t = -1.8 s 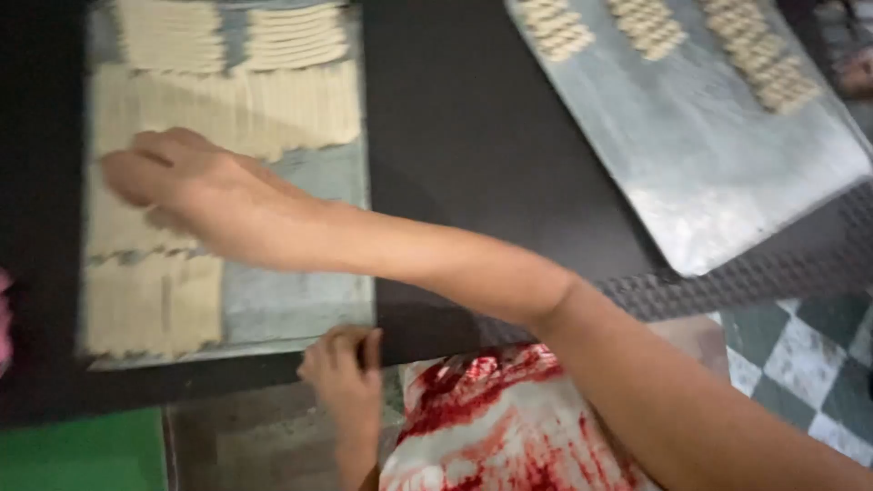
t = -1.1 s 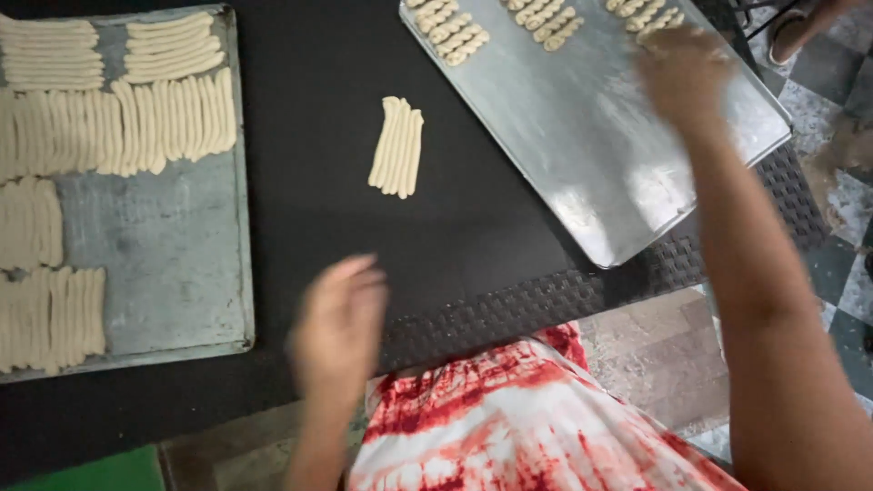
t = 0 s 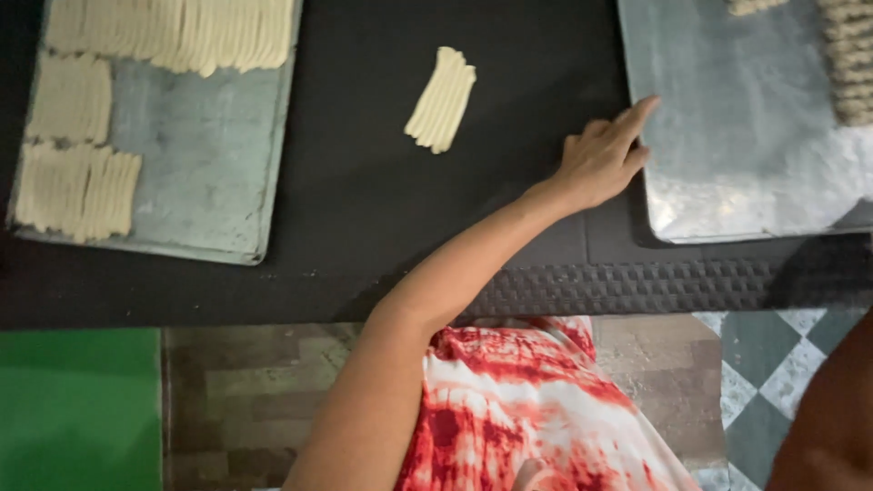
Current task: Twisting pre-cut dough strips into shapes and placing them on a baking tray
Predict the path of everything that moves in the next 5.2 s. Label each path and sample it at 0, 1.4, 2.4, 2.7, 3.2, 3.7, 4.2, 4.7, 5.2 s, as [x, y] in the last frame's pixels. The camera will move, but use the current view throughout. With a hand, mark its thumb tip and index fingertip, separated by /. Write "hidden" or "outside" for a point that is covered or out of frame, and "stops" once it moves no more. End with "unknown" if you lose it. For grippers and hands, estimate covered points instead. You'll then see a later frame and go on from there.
shiny metal baking tray: [771, 89] [800, 119] stops
dough strip: hidden [537, 139] [527, 216] [539, 204] [568, 194] [624, 208] [620, 193] [610, 212] [573, 246]
left hand: [649, 151]/[656, 103] [478, 129]/[524, 132] [320, 231]/[329, 236] [320, 210]/[328, 200] [552, 182]/[564, 162] [669, 193]/[683, 180] [546, 120]/[556, 118] [599, 120]/[604, 61] [507, 177]/[530, 165]

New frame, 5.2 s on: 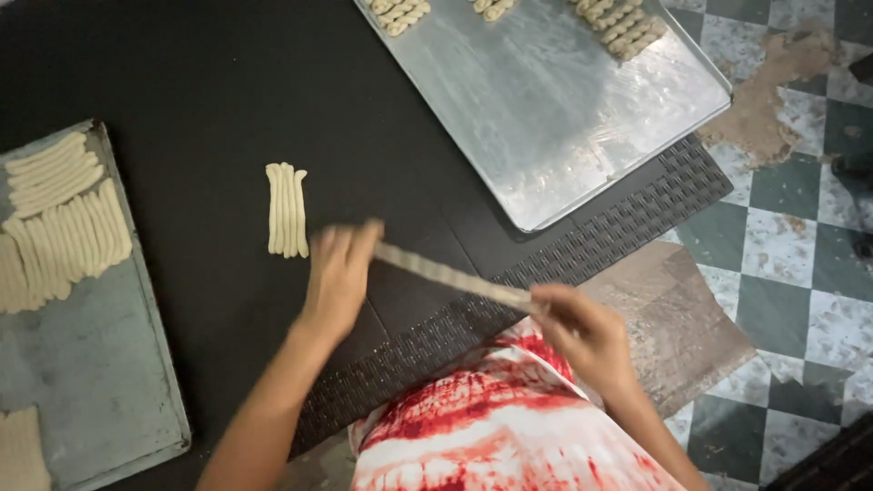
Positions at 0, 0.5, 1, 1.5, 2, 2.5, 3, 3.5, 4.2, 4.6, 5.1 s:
dough strip: [450, 277] [441, 225] [459, 260] [419, 259] [435, 263] [444, 233] [420, 83] [428, 12] [401, 13] [425, 19] [391, 11]
left hand: [364, 247]/[378, 227] [399, 119]/[377, 79] [369, 294]/[364, 263] [413, 259]/[410, 251] [436, 267]/[428, 260] [437, 226]/[440, 207] [385, 105]/[379, 105] [387, 23]/[396, 26] [252, 210]/[263, 210] [341, 213]/[347, 201] [366, 33]/[371, 8]
right hand: [535, 319]/[534, 293] [506, 283]/[501, 247] [551, 250]/[557, 217] [438, 250]/[420, 217] [445, 261]/[435, 224] [440, 209]/[436, 221] [454, 60]/[454, 54] outside [320, 145]/[310, 146] [450, 6]/outside [412, 3]/outside

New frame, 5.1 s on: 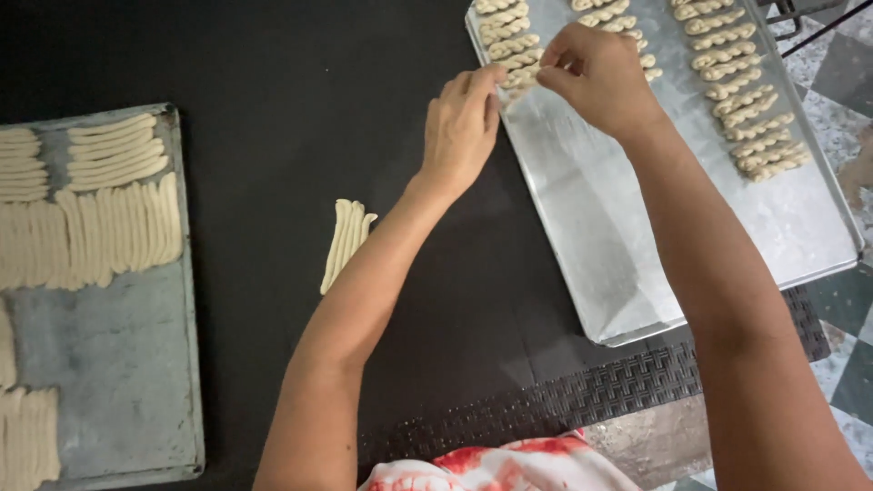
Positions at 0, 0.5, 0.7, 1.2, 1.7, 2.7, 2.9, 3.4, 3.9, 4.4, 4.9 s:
dough strip: [521, 86] [542, 82] [542, 86] stops
dough strip: hidden hidden hidden [341, 280] [339, 308] [504, 369] [505, 364] [508, 429] [520, 389] [527, 334] [537, 393]
left hand: [484, 97]/[499, 77] [504, 88]/[518, 82] [506, 100]/[518, 92] [335, 249]/[338, 225] [255, 377]/[255, 337] [289, 384]/[287, 369] [287, 376]/[291, 374] [519, 401]/[523, 382] [528, 416]/[546, 405] [432, 281]/[452, 262] [482, 339]/[469, 280]
right hand: [540, 70]/[547, 68] [564, 73]/[565, 66] [570, 76]/[565, 73] [388, 213]/[384, 203] [347, 304]/[350, 294] [735, 315]/[732, 317] [720, 309]/[730, 316] [509, 388]/[520, 378] [526, 384]/[516, 361] [614, 398]/[618, 375] [595, 447]/[608, 401]

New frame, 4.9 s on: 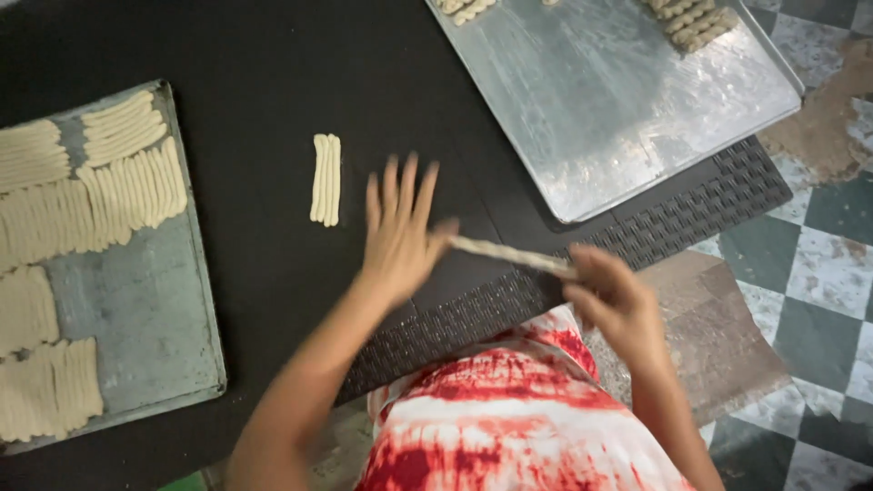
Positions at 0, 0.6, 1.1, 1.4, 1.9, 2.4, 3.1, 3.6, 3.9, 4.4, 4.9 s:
dough strip: [507, 254] [492, 207] [479, 204] [493, 247] [460, 241] [467, 235] [477, 190] [478, 24] [489, 8] [481, 17] [481, 17]
left hand: [454, 221]/[432, 164] [410, 180]/[425, 159] [447, 120]/[442, 76] [405, 251]/[400, 212] [437, 227]/[440, 219] [466, 242]/[460, 223] [474, 178]/[471, 163] [447, 45]/[443, 40] [467, 21]/[458, 16] [311, 131]/[326, 108] [311, 167]/[313, 146]
right hand: [568, 293]/[574, 251] [561, 259]/[561, 238] [541, 276]/[534, 241] [588, 274]/[602, 236] [487, 229]/[472, 202] [472, 237]/[465, 196] [476, 166]/[475, 172] [510, 4]/[509, 9] outside [364, 117]/[359, 113] [340, 143]/[348, 142]

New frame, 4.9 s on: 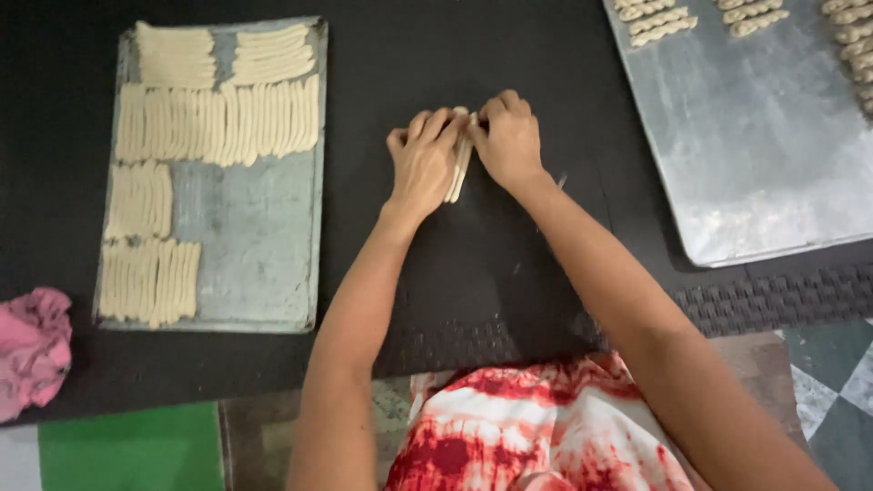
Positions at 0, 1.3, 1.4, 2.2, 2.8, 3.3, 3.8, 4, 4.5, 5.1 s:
dough strip: [465, 157] [642, 295] [679, 304] [615, 283] [738, 253] [717, 213] [637, 222] [637, 227] [620, 308] [635, 216]
left hand: [456, 139]/[465, 118] [565, 275]/[569, 265] [542, 285]/[544, 283] [403, 258]/[405, 258] [697, 246]/[705, 222] [650, 182]/[655, 172] [504, 187]/[529, 171] [548, 140]/[558, 99] [508, 290]/[517, 253] [553, 146]/[564, 130]
right hand: [479, 121]/[487, 122] [683, 279]/[697, 260] [759, 291]/[784, 288] [833, 296]/[821, 295] [701, 236]/[691, 227] [704, 234]/[700, 230] [700, 281]/[691, 267] [693, 278]/[686, 261] [684, 365]/[685, 347] [652, 296]/[659, 268]

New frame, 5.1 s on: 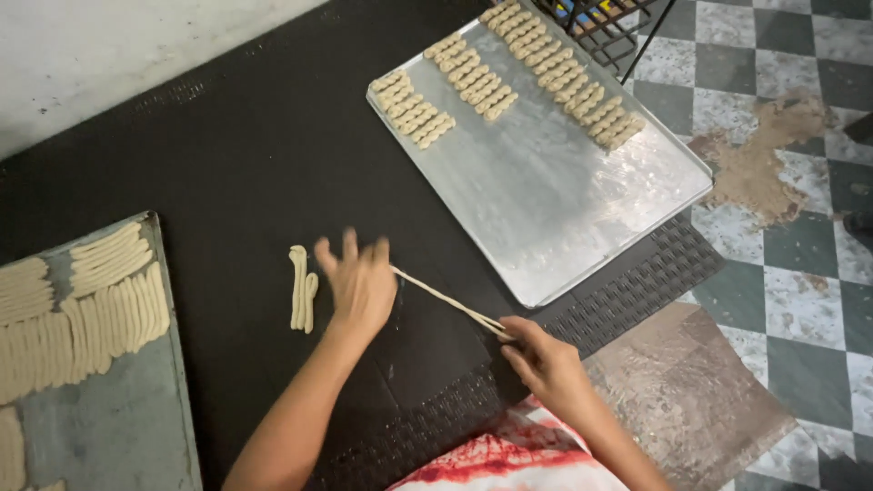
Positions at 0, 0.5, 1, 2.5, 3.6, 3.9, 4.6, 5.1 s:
dough strip: [447, 300] [468, 326] [443, 351] [465, 237] [523, 106] [509, 118] stops
dough strip: [310, 301] [310, 301] [310, 301] [310, 301] [310, 301] [310, 301] [288, 333] [452, 350]
left hand: [378, 256]/[382, 240] [402, 313]/[378, 266] [375, 364]/[378, 342] [455, 245]/[461, 229] [446, 173]/[456, 169] [289, 275]/[301, 262] [257, 323]/[269, 296] [330, 416]/[337, 399]
right hand: [507, 354]/[502, 327] [537, 348]/[533, 313] [503, 326]/[493, 292] [476, 229]/[476, 230] [520, 122]/[516, 115] [351, 244]/[347, 246] [293, 329]/[286, 319] [563, 298]/[565, 290]

